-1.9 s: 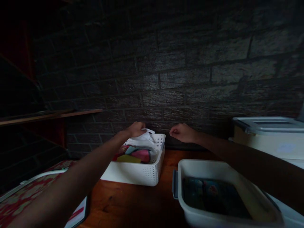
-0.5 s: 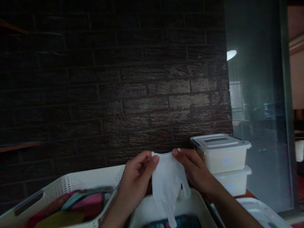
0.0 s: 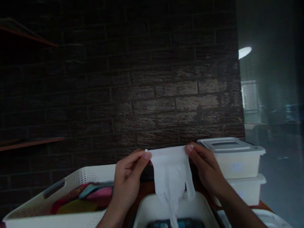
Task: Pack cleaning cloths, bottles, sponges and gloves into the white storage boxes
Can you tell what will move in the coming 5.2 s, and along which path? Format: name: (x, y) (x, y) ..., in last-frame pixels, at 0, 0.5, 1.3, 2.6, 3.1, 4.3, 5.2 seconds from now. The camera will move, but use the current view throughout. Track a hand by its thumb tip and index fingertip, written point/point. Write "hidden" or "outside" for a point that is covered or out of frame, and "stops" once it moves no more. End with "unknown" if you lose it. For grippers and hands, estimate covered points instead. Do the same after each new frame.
white fabric glove: (171, 175) (169, 181) (166, 179) (167, 179) (167, 176) (167, 182) (167, 176)
left hand: (150, 157)/(152, 160) (156, 160)/(156, 157) (150, 158)/(151, 161) (146, 157)/(146, 164) (145, 156)/(143, 162) (154, 157)/(156, 164) (150, 156)/(147, 165)
right hand: (187, 148)/(190, 162) (174, 155)/(177, 166) (178, 153)/(182, 166) (177, 152)/(184, 166) (182, 148)/(186, 162) (176, 153)/(181, 166) (176, 154)/(177, 167)

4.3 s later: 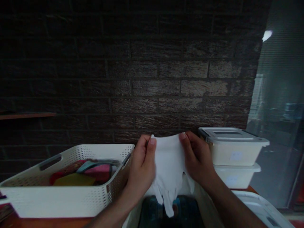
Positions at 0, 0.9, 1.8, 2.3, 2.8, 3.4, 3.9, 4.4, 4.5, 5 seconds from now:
white fabric glove: (169, 165) (169, 158) (167, 167) (174, 155) (171, 156) (169, 154) (178, 156) (180, 152) (179, 152) (188, 157)
left hand: (156, 139)/(157, 146) (151, 137)/(148, 146) (159, 137)/(166, 145) (169, 145)/(170, 150) (162, 142)/(167, 150) (154, 140)/(158, 149) (156, 140)/(157, 160) (164, 145)/(166, 151) (163, 145)/(164, 151) (171, 149)/(174, 153)
right hand: (181, 137)/(184, 151) (180, 137)/(179, 151) (171, 150)/(170, 160) (171, 143)/(171, 150) (170, 145)/(170, 150) (175, 141)/(173, 148) (179, 139)/(176, 149) (182, 136)/(179, 145) (184, 135)/(181, 143) (182, 140)/(179, 148)

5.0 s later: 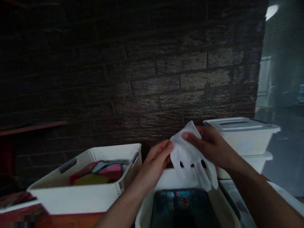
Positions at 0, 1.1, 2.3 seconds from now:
white fabric glove: (189, 151) (161, 160) (164, 152)
left hand: (172, 144)/(175, 148) (147, 132)/(148, 128) (156, 135)/(159, 143)
right hand: (181, 134)/(180, 142) (175, 141)/(186, 164) (188, 135)/(202, 150)

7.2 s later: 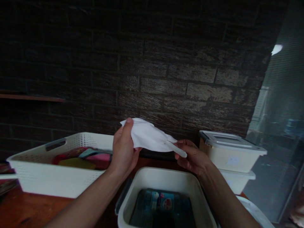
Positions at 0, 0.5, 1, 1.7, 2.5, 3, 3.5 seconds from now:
white fabric glove: (149, 136) (137, 130) (152, 149) (164, 161) (164, 149) (167, 153) (174, 180)
left hand: (134, 118)/(137, 124) (119, 114)/(123, 119) (157, 131)/(154, 140) (165, 140)/(161, 144) (161, 134)/(157, 136) (163, 135)/(162, 141) (167, 161)/(164, 166)
right hand: (174, 145)/(176, 150) (184, 149)/(189, 154) (189, 146)/(192, 152) (178, 156)/(174, 160) (183, 150)/(188, 156) (183, 147)/(180, 151) (186, 162)/(182, 168)

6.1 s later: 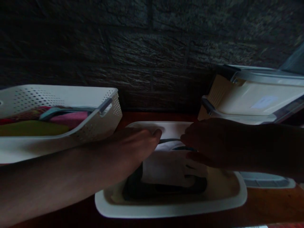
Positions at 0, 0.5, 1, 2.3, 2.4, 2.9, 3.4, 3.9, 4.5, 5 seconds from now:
white fabric glove: (166, 166) (152, 154) stops
white fabric glove: hidden hidden hidden (70, 110) (70, 110) (78, 104) outside hidden (189, 138) (197, 103)
right hand: (186, 153)/(189, 149) (189, 161)/(190, 154) (202, 160)/(203, 155) unknown

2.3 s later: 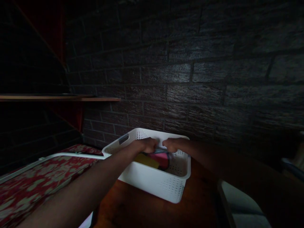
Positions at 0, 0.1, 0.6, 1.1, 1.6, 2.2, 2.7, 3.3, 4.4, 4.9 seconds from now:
white fabric glove: (161, 147) (161, 147) (165, 144) (210, 132) outside outside outside outside outside outside
left hand: (157, 153)/(154, 151) (157, 153)/(155, 152) (158, 153)/(157, 150) (207, 160)/(205, 140) outside outside outside (286, 140)/(282, 138) outside/(302, 171) (288, 138)/(276, 161)

